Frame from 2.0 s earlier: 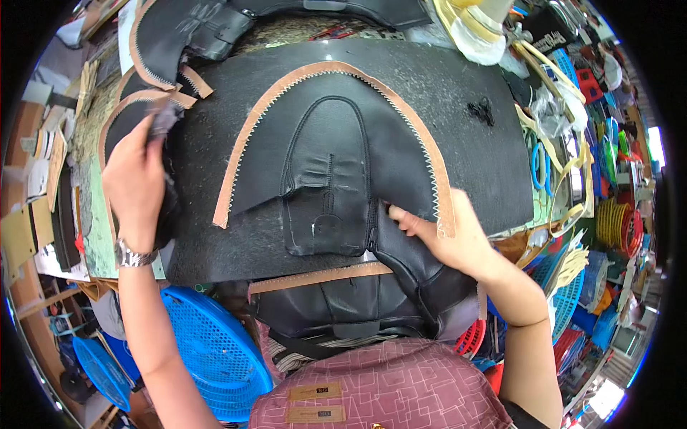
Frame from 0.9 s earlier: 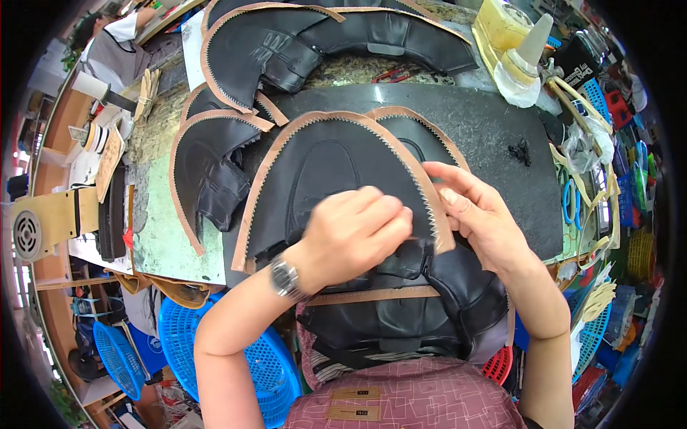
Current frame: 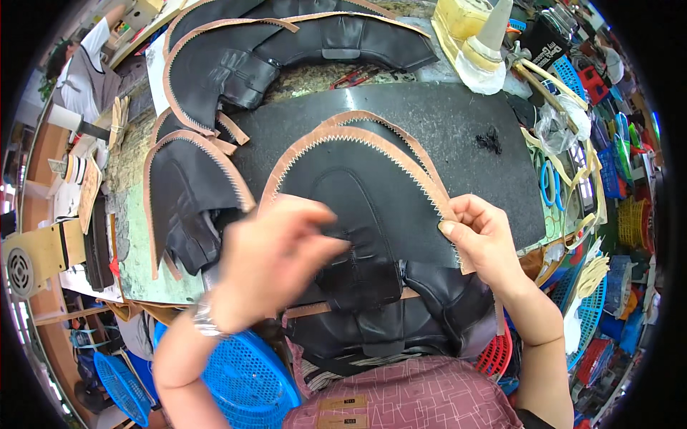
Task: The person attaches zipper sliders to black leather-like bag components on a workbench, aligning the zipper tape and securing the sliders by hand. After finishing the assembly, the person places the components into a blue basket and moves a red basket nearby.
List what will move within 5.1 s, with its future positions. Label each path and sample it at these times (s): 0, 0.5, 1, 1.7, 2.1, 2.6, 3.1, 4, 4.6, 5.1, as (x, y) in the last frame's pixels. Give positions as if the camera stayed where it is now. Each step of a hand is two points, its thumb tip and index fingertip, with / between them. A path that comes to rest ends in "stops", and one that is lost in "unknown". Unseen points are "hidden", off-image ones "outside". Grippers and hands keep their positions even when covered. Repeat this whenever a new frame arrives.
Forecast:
black leather shoe vamp with tan trim: (354, 209) (349, 207) (353, 194) (346, 179) (353, 182) (358, 177) (352, 181) (352, 186) (351, 191) (338, 194)
small black zipper slider: hidden hidden hidden hidden hidden hidden hidden (428, 218) (437, 201) (426, 226)
left hand: (322, 229)/(312, 208) (429, 237)/(413, 245) (391, 231)/(376, 244) (402, 221)/(384, 230) (417, 211)/(423, 206) (406, 244)/(435, 200) (408, 247)/(411, 233) (415, 234)/(410, 229) (417, 226)/(412, 226) (424, 223)/(418, 222)
right hand: (439, 229)/(437, 217) (450, 228)/(447, 226) (416, 251)/(411, 247) (423, 245)/(412, 243) (431, 233)/(411, 223) (411, 229)/(402, 226) (486, 161)/(495, 154) (434, 216)/(435, 196) (427, 213)/(440, 143) (423, 239)/(423, 173)

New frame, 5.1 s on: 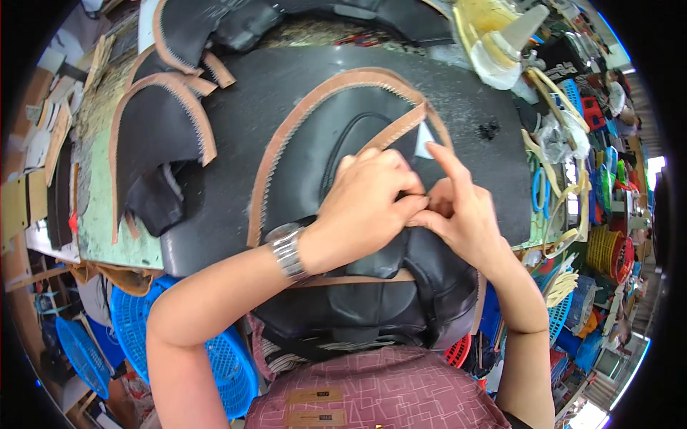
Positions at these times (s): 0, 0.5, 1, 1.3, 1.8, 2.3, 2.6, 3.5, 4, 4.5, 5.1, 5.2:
black leather shoe vamp with tan trim: (327, 156) (326, 152) (347, 150) (352, 145) (354, 144) (359, 144) (360, 144) (355, 145) stops
black leather boot side panel with zipper tape: (349, 309) (333, 303) (511, 207) (479, 223) (466, 230) (465, 263) (465, 263) (464, 266) (465, 268) (468, 280) (461, 271) (459, 270)
small black zipper slider: (421, 206) hidden hidden hidden hidden (416, 206) (417, 208) (424, 214) (424, 215) (418, 232) (426, 208) (427, 213)
left hand: (418, 202)/(410, 200) (422, 195)/(414, 195) (427, 191)/(419, 192) (423, 213)/(415, 210) (414, 221)/(407, 217) (415, 186)/(411, 188) (418, 189)/(413, 189) (426, 202)/(414, 201) (423, 196)/(411, 196) (424, 189)/(411, 191) (427, 192)/(415, 196) (425, 194)/(413, 198)
right hand: (414, 219)/(428, 149) (311, 309)/(290, 282) (540, 223)/(504, 127) (487, 218)/(514, 146) (440, 200)/(446, 146) (436, 251)/(438, 234) (435, 252)/(440, 237) (437, 239)/(444, 224) (437, 224)/(434, 202) (429, 247)/(429, 232) (428, 217)/(441, 192) (419, 226)/(439, 183)

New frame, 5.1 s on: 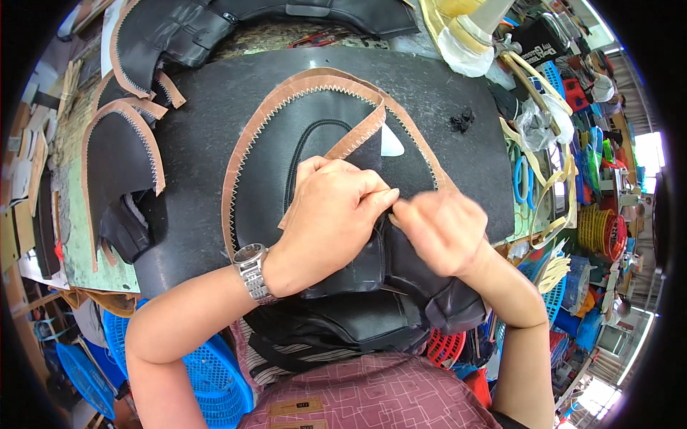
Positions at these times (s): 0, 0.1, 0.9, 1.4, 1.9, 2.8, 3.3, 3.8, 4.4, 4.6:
black leather boot upper with tan trim and zipped side panel: (410, 172) (410, 172) (410, 172) (410, 172) (410, 172) (410, 172) (410, 172) (410, 172) (410, 172) (413, 187)
black leather boot side panel with zipper tape: (435, 279) (433, 278) (445, 272) (444, 272) (453, 272) (437, 270) (429, 284) (431, 286) (427, 274) (439, 289)
small black zipper slider: (391, 214) (393, 220) (379, 228) (381, 223) (380, 235) (379, 231) (376, 255) (377, 255) (378, 278) (377, 270)
left hand: (391, 198)/(379, 203) (389, 200)/(377, 204) (380, 217)/(374, 214) (379, 212)/(370, 214) (380, 223)/(366, 218) (381, 219)/(368, 222) (383, 211)/(371, 214) (384, 211)/(373, 214) (379, 209)/(371, 203) (375, 202)/(368, 193)
right hand: (395, 224)/(405, 196) (386, 234)/(404, 187) (385, 255)/(398, 187) (395, 246)/(406, 241) (400, 250)/(407, 244) (400, 236)/(403, 220) (389, 266)/(387, 254) (390, 265)/(388, 252) (438, 270)/(455, 243) (442, 276)/(451, 252)

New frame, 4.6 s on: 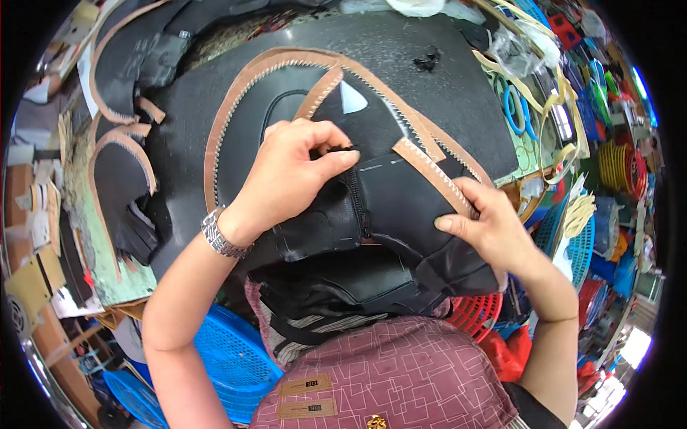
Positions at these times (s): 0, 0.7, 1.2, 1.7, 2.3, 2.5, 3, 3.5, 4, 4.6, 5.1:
black leather boot upper with tan trim and zipped side panel: (376, 129) (195, 86) (142, 71) hidden hidden hidden hidden hidden hidden hidden hidden
black leather shoe vamp with tan trim: (281, 123) (161, 63) (126, 69) stops
black leather shoe vamp with tan trim: (120, 191) (120, 191) (98, 204) (239, 120) (244, 117) (251, 125) (249, 126) (242, 144) (242, 137) stops
black leather boot side panel with zipper tape: (429, 231) (406, 18) outside outside outside outside outside hidden hidden hidden hidden
small black zipper slider: (365, 223) (266, 41) hidden hidden (187, 11) (187, 11) (187, 11) hidden hidden hidden hidden
left hand: (347, 155)/(339, 148) (75, 82)/(95, 67) (147, 202)/(128, 201) (281, 139)/(285, 148) (312, 130)/(303, 120) (256, 143)/(258, 124) (315, 185)/(327, 137) (320, 172)/(311, 162) (323, 166)/(310, 161) stops
right hand: (440, 220)/(446, 193) outside (237, 49)/(231, 32) (347, 103)/(354, 80) (332, 153)/(336, 137) (326, 153)/(328, 144) (337, 163)/(338, 155) (362, 197)/(363, 181) (427, 66)/(424, 53) (337, 131)/(334, 122) (329, 132)/(333, 116)

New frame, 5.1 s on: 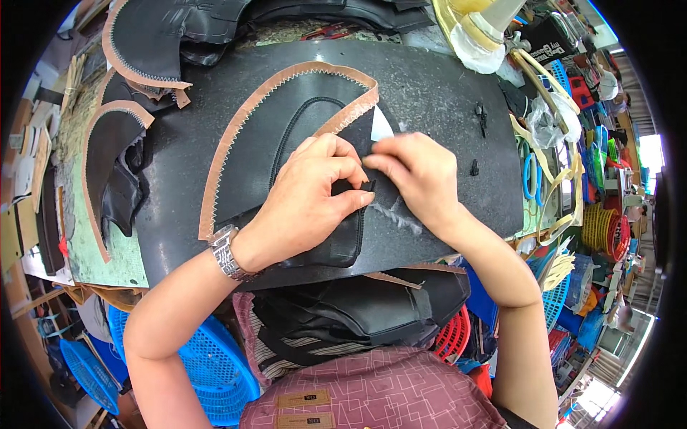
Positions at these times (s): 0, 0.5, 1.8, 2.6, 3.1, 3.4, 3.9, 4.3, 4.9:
black leather boot side panel with zipper tape: (376, 306) (376, 306) (356, 298) (425, 271) (420, 212) (417, 225) (427, 248) (424, 252) (424, 255)
small black zipper slider: (368, 161) (396, 165) hidden hidden hidden hidden (358, 198) (353, 200) (355, 207)
left hand: (366, 200)/(355, 189) (367, 194)/(359, 186) (385, 187)/(377, 182) (376, 191)/(371, 187) (364, 211)/(364, 202) (361, 224)/(361, 215) (358, 175)/(361, 181) (356, 177)/(360, 184) (361, 190)/(354, 189)
right hand: (375, 165)/(383, 151) (397, 163)/(390, 145) (345, 312)/(329, 293) (467, 307)/(469, 293) (419, 200)/(431, 149) (378, 197)/(378, 163) (396, 226)/(400, 213) (386, 226)/(390, 219) (389, 218)/(402, 205)

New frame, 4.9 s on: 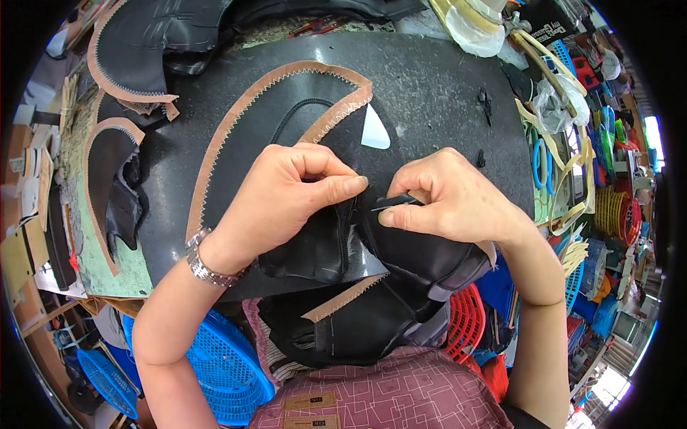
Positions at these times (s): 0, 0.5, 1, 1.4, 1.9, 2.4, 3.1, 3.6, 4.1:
black leather shoe vamp with tan trim: (281, 145) (278, 143) (275, 151) (270, 156) (272, 158) (273, 157) (271, 157) (271, 156) (268, 149)
black leather boot side panel with zipper tape: (429, 255) (427, 258) (414, 237) (403, 253) (402, 259) (411, 238) (404, 258) (412, 242) (405, 216)
small black zipper slider: (353, 209) (352, 209) (352, 225) (358, 203) (357, 202) (353, 228) (359, 203) (353, 229) (361, 256)
left hand: (358, 192)/(351, 190) (357, 184)/(350, 184) (363, 181)/(351, 182) (363, 183)/(357, 181) (366, 181)/(361, 180) (361, 181)/(352, 180) (363, 181)/(355, 180) (362, 180)/(352, 181) (354, 178)/(346, 170)
right hand: (390, 219)/(404, 203) (379, 216)/(373, 195) (374, 228)/(375, 219) (372, 198)/(378, 191) (374, 197)/(377, 192) (379, 222)/(375, 221) (374, 201)/(374, 199) (379, 221)/(373, 221) (392, 268)/(389, 251)

